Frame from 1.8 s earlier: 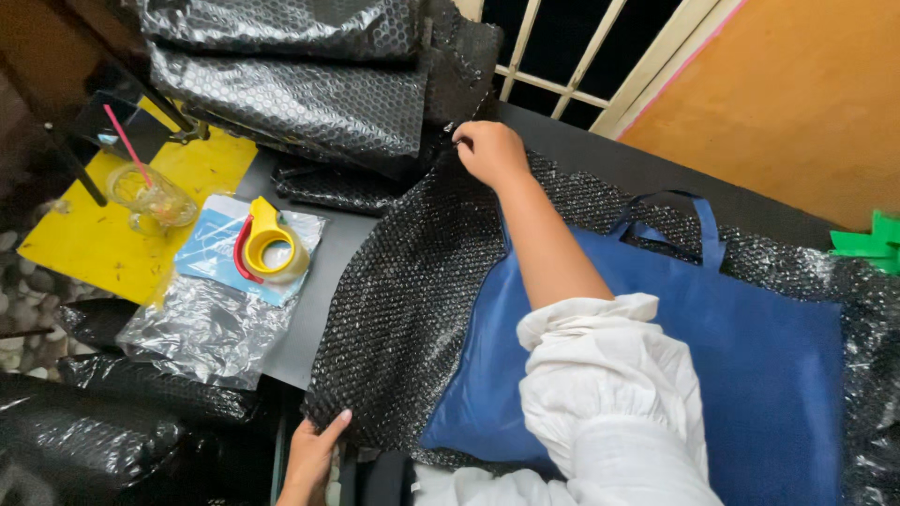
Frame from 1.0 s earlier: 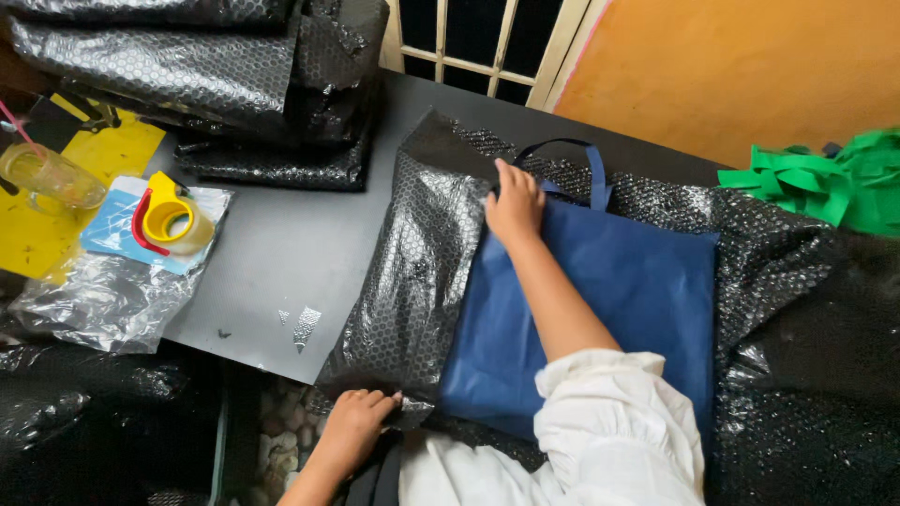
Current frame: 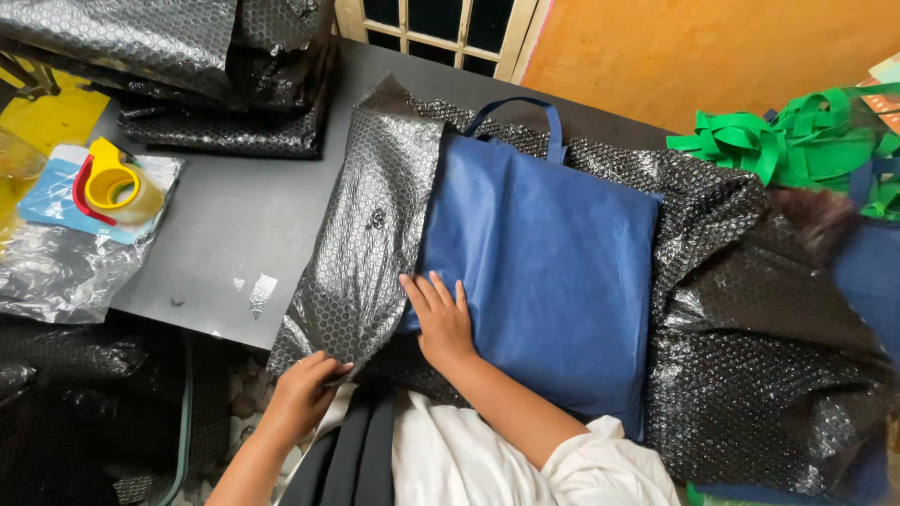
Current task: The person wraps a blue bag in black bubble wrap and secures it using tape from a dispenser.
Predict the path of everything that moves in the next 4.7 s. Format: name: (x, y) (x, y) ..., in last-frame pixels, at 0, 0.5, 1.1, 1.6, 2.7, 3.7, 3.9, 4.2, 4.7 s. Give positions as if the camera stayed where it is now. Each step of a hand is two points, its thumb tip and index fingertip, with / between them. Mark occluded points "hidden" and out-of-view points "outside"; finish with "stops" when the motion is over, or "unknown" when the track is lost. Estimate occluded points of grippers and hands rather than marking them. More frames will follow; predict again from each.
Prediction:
black bubble wrap sheet: (366, 239) (386, 221) (742, 335) (720, 327) (531, 247) (539, 265) (521, 253) (492, 253) (484, 254)
left hand: (335, 385)/(332, 381) (369, 353)/(366, 347) (408, 313)/(407, 265) (407, 314)/(406, 266) (449, 249)/(447, 240) (503, 218)/(490, 188) (457, 216)/(462, 178) (424, 234)/(430, 198) (416, 233)/(425, 216)
right hand: (425, 331)/(403, 278) (407, 329)/(397, 307) (676, 330)/(747, 320) (811, 298)/(817, 300) (438, 333)/(457, 283) (598, 374)/(635, 346) (475, 370)/(524, 331) (425, 350)/(450, 317) (449, 329)/(453, 328)

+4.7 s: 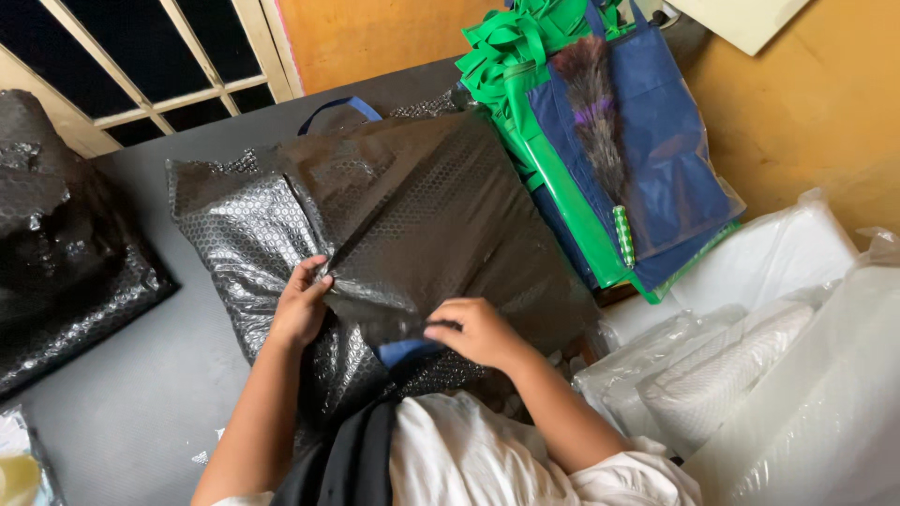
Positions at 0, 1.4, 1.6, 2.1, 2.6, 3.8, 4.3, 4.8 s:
left hand: (329, 279)/(325, 260) (341, 295)/(323, 276) (312, 286)/(291, 262) (332, 288)/(339, 271) (327, 276)/(323, 289) (332, 282)/(314, 294) (325, 289)/(300, 278) (333, 309)/(315, 279)
right hand: (425, 330)/(427, 327) (317, 268)/(336, 240) (329, 238)/(339, 240) (320, 245)/(320, 242) (343, 267)/(332, 246) (380, 392)/(380, 381) (361, 373)/(344, 308) (363, 405)/(334, 325)

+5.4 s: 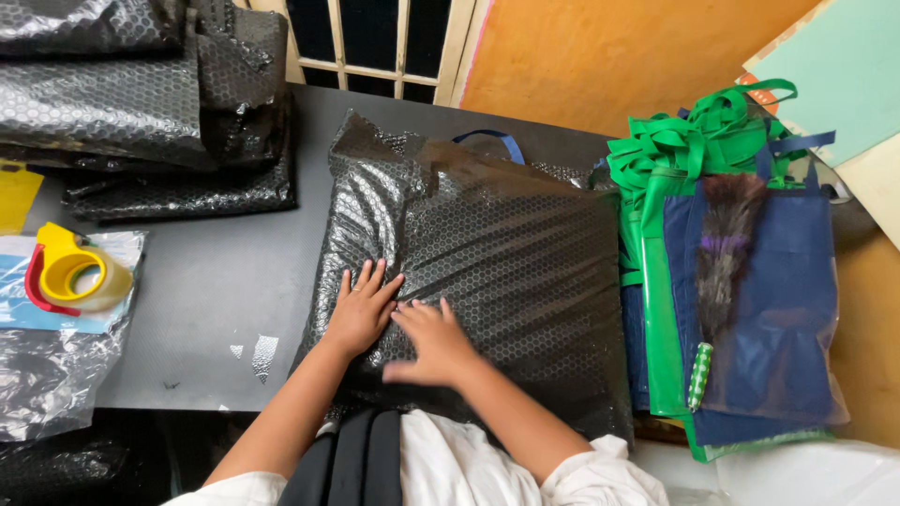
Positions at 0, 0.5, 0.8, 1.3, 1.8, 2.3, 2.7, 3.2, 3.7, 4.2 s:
black bubble wrap sheet: (471, 281) (476, 277) (477, 268) (465, 269) (476, 284) (481, 286) (480, 282) (473, 263) stops
yellow tape dispenser: (77, 275) (77, 275) (77, 275) (79, 271) (134, 268) (445, 272) (452, 279) (446, 303) stops
left hand: (395, 303)/(404, 276) (398, 306)/(405, 280) (367, 295)/(374, 268) (139, 301)/(101, 283) (165, 309)/(138, 301) (430, 316)/(422, 301) (429, 324)/(426, 305) (413, 347)/(414, 320) stops
right hand: (382, 380)/(393, 315) (407, 303)/(398, 254) (415, 312)/(403, 254) (406, 313)/(398, 253) (412, 310)/(414, 289) (382, 339)/(391, 319) (381, 367)/(395, 363) (528, 291)/(521, 268) (500, 274)/(487, 257) (497, 281)/(484, 265)

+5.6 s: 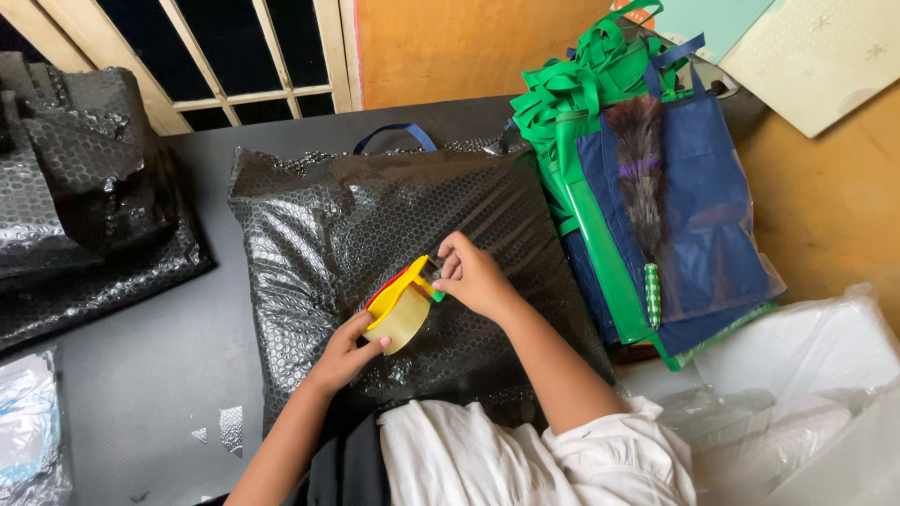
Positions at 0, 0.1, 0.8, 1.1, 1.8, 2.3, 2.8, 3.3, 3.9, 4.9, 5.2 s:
black bubble wrap sheet: (411, 260) (411, 260) (411, 260) (411, 260) (411, 260) (411, 260) (411, 260) (411, 260) (411, 260) (411, 260) (410, 278)
yellow tape dispenser: (401, 308) (400, 309) (403, 302) (392, 321) (400, 315) (397, 314) (401, 312) (402, 313) (371, 311) (116, 424) (116, 424)
piece of clear tape: hidden hidden hidden hidden hidden hidden (427, 255) (444, 266) (443, 260) (440, 269) (433, 270)
left hand: (389, 340)/(378, 337) (389, 339)/(375, 339) (392, 332)/(385, 332) (386, 332)/(381, 335) (390, 338)/(378, 340) (389, 337)/(386, 343) (395, 345)/(391, 346) (394, 344)/(385, 347) (349, 339)/(359, 337) (246, 357)/(213, 346) (362, 311)/(336, 310)
right hand: (438, 287)/(442, 256) (435, 291)/(439, 256) (387, 330)/(386, 320) (412, 306)/(408, 283) (437, 274)/(444, 231) (423, 272)/(423, 232) (423, 239)/(435, 208) (449, 258)/(470, 236) (446, 259)/(452, 249) (443, 261)/(451, 253) (439, 263)/(446, 254)

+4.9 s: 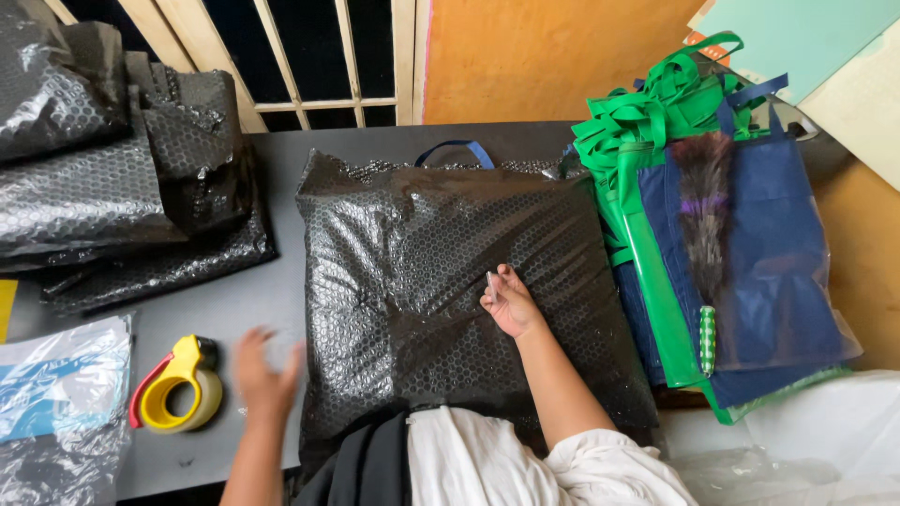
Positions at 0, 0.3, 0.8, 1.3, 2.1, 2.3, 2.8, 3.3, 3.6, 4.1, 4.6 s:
piece of clear tape: (491, 285) (484, 287) (430, 274) (390, 280) (371, 278) (365, 278) (383, 275) stops
left hand: (298, 346)/(271, 331) (412, 316)/(386, 313) (395, 316)/(380, 322) (397, 317)/(383, 325) (397, 319)/(382, 327) (399, 319)/(383, 327) (393, 311)/(398, 275) (391, 316)/(374, 280) (390, 320)/(373, 279) (384, 321)/(363, 284) (357, 311)/(339, 282)
right hand: (494, 278)/(502, 271) (489, 280)/(497, 271) (446, 267)/(462, 257) (389, 272)/(411, 259) (387, 280)/(403, 265) (387, 290)/(384, 265) (392, 308)/(387, 279) (389, 311)/(384, 278) (381, 313)/(385, 277) (378, 314)/(384, 277) (375, 320)/(386, 278)

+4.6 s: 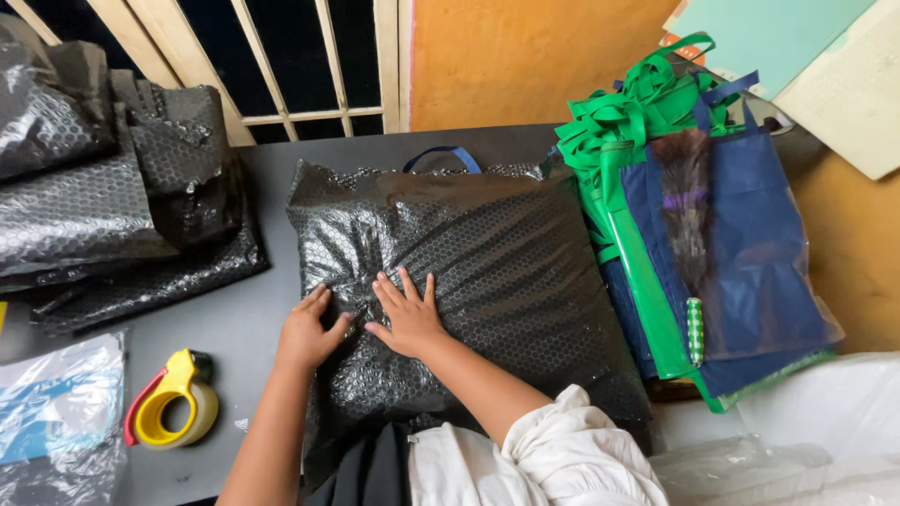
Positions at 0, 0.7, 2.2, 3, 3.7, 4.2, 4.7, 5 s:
black bubble wrap sheet: (457, 288) (463, 293) (425, 253) (421, 258) stops
blue tote bag: (464, 156) (465, 158) (433, 122) (426, 126) stops
yellow tape dispenser: (173, 405) (173, 405) (173, 405) (173, 405) (182, 396) (338, 399) (384, 395) (398, 395)
left hand: (349, 318)/(329, 291) (367, 326)/(348, 290) (373, 388)/(375, 371) (334, 403)/(329, 395) (217, 410)/(192, 414) (344, 456)/(336, 432) (394, 448)/(385, 429) (411, 438)/(397, 426)
right hand: (366, 326)/(375, 285) (406, 297)/(412, 259) (502, 357)/(504, 334) (463, 394)/(459, 394) (417, 396)/(411, 397) (378, 373)/(362, 333) (418, 356)/(414, 354) (434, 353)/(432, 352)

